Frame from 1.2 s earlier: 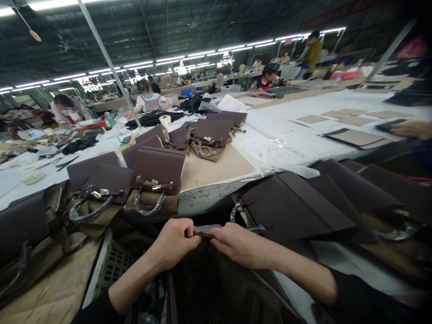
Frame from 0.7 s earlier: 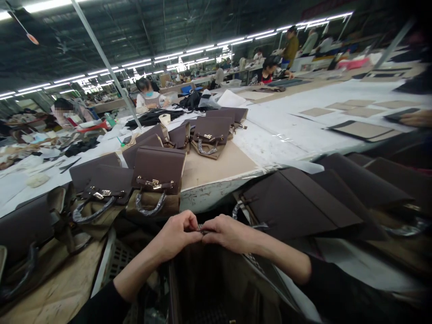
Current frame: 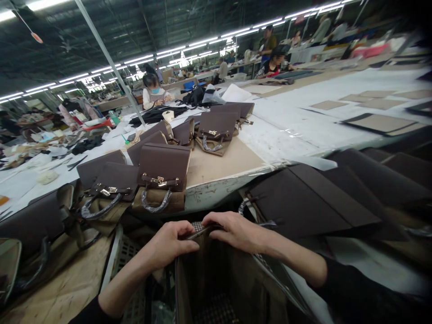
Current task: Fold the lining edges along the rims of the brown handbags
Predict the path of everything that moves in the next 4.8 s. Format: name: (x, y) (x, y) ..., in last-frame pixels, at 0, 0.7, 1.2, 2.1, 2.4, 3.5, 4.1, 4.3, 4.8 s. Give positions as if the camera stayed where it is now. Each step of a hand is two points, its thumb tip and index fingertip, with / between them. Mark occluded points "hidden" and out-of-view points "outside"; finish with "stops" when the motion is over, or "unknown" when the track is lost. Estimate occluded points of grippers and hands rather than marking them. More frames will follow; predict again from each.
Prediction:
brown handbag with olive lining: (223, 281) (220, 286) (221, 287) (219, 280) (220, 280) (229, 287) (234, 294) (235, 294) (227, 283)
left hand: (197, 247)/(197, 242) (198, 253)/(194, 245) (196, 253)/(194, 248) (195, 240)/(200, 245) (194, 243)/(197, 247) (196, 244)/(208, 241) (199, 252)/(208, 246) (200, 250)/(209, 244) (197, 241)/(203, 235)
right hand: (213, 236)/(204, 228) (203, 242)/(203, 239) (203, 241)/(202, 239) (205, 236)/(198, 236) (206, 237)/(198, 234) (221, 238)/(212, 240) (228, 251)/(218, 250) (228, 249)/(219, 248) (219, 255)/(221, 250)

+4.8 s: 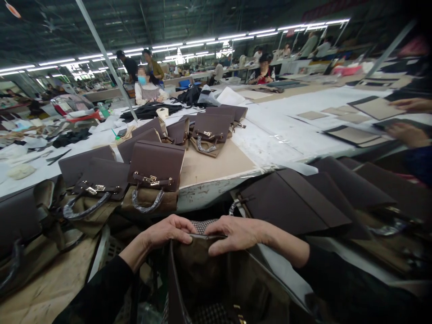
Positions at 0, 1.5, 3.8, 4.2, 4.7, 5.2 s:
brown handbag with olive lining: (219, 283) (214, 290) (221, 269) (234, 281) (218, 286) (222, 279)
left hand: (191, 242)/(196, 236) (186, 252)/(183, 237) (180, 290)/(176, 286) (187, 289)/(184, 284) (157, 304)/(160, 291) (162, 289)/(163, 284)
right hand: (213, 257)/(214, 251) (186, 251)/(203, 245) (244, 218)/(240, 217) (211, 232)/(205, 225) (191, 230)/(192, 229) (193, 228)/(197, 228)

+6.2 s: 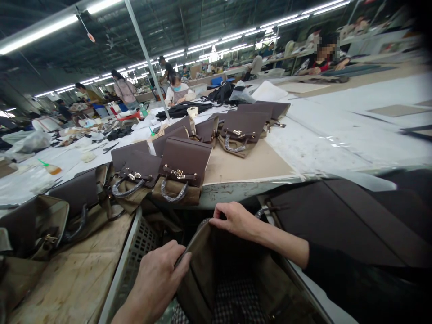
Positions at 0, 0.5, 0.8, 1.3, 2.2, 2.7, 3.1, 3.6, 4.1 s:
brown handbag with olive lining: (236, 279) (239, 280) (238, 277) (236, 273) (227, 261) (216, 246) (208, 248) stops
left hand: (188, 252)/(183, 267) (203, 239)/(199, 249) (206, 236)/(193, 246) (205, 231)/(199, 237) (218, 226)/(218, 225) (216, 225)/(206, 226) (188, 249)/(183, 258) (175, 263)/(176, 272) (186, 258)/(185, 261)
right hand: (212, 221)/(218, 222) (214, 224)/(220, 225) (214, 224)/(220, 225) (218, 230)/(220, 229) (219, 220)/(222, 223) (216, 219)/(212, 218) (214, 224)/(214, 230) (217, 221)/(218, 228) (214, 224)/(213, 228)

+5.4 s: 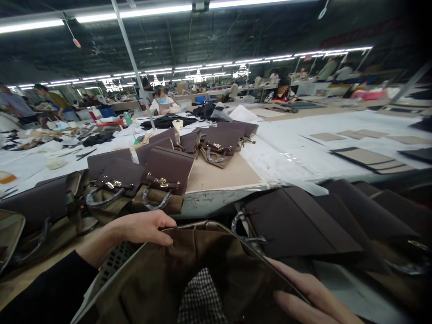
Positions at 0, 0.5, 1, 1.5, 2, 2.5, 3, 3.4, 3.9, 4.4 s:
brown handbag with olive lining: (199, 281) (204, 268) (208, 259) (212, 263) (215, 260) (214, 259) (216, 262) (215, 265) (218, 275) (219, 274)
left hand: (171, 244)/(175, 246) (201, 231)/(200, 224) (199, 220)/(194, 222) (200, 218)/(196, 221) (203, 220)/(200, 223) (207, 218)/(200, 222) (209, 220)/(202, 223) (208, 221)/(201, 225) (211, 220)/(201, 223) (212, 219)/(203, 222)
right hand: (279, 287)/(262, 257) (253, 262)/(234, 245) (244, 245)/(232, 240) (244, 244)/(234, 242) (232, 233)/(244, 247) (228, 232)/(215, 227) (224, 239)/(217, 238) (213, 226)/(225, 235) (250, 223)/(238, 244) unknown

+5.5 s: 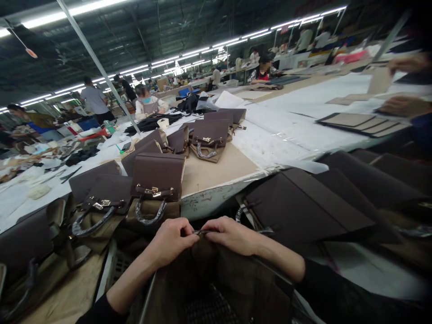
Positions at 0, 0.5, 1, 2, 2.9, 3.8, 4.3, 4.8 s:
brown handbag with olive lining: (213, 286) (213, 286) (215, 288) (206, 302) (207, 300) (208, 301) (211, 298) (212, 298)
left hand: (197, 237)/(191, 241) (196, 237)/(190, 241) (197, 244)/(190, 237) (188, 261)/(180, 249) (183, 258)/(181, 252) (186, 256)/(189, 251) (191, 256)/(197, 250) (193, 253)/(194, 251)
right hand: (210, 237)/(202, 239) (208, 242)/(202, 240) (206, 241)/(213, 247) (196, 253)/(187, 249) (195, 249)/(196, 244) (205, 246)/(192, 256) (208, 242)/(196, 255) (206, 243)/(196, 251)

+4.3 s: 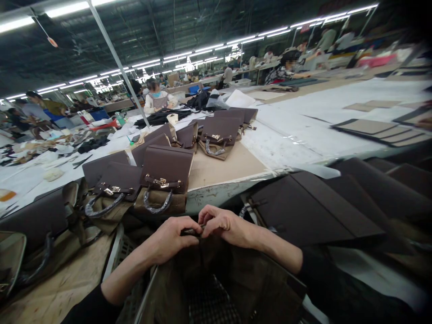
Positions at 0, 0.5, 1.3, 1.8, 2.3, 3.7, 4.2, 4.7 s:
left hand: (198, 242)/(204, 237) (201, 240)/(202, 238) (201, 244)/(205, 241) (201, 239)/(197, 240) (195, 230)/(188, 233) (189, 250)/(192, 251) (192, 235)/(186, 246) (190, 236)/(182, 245)
right hand: (214, 232)/(203, 242) (213, 232)/(203, 238) (218, 234)/(204, 233) (215, 232)/(205, 222) (211, 231)/(202, 230) (205, 239)/(198, 241) (204, 235)/(202, 239) (205, 236)/(205, 241)

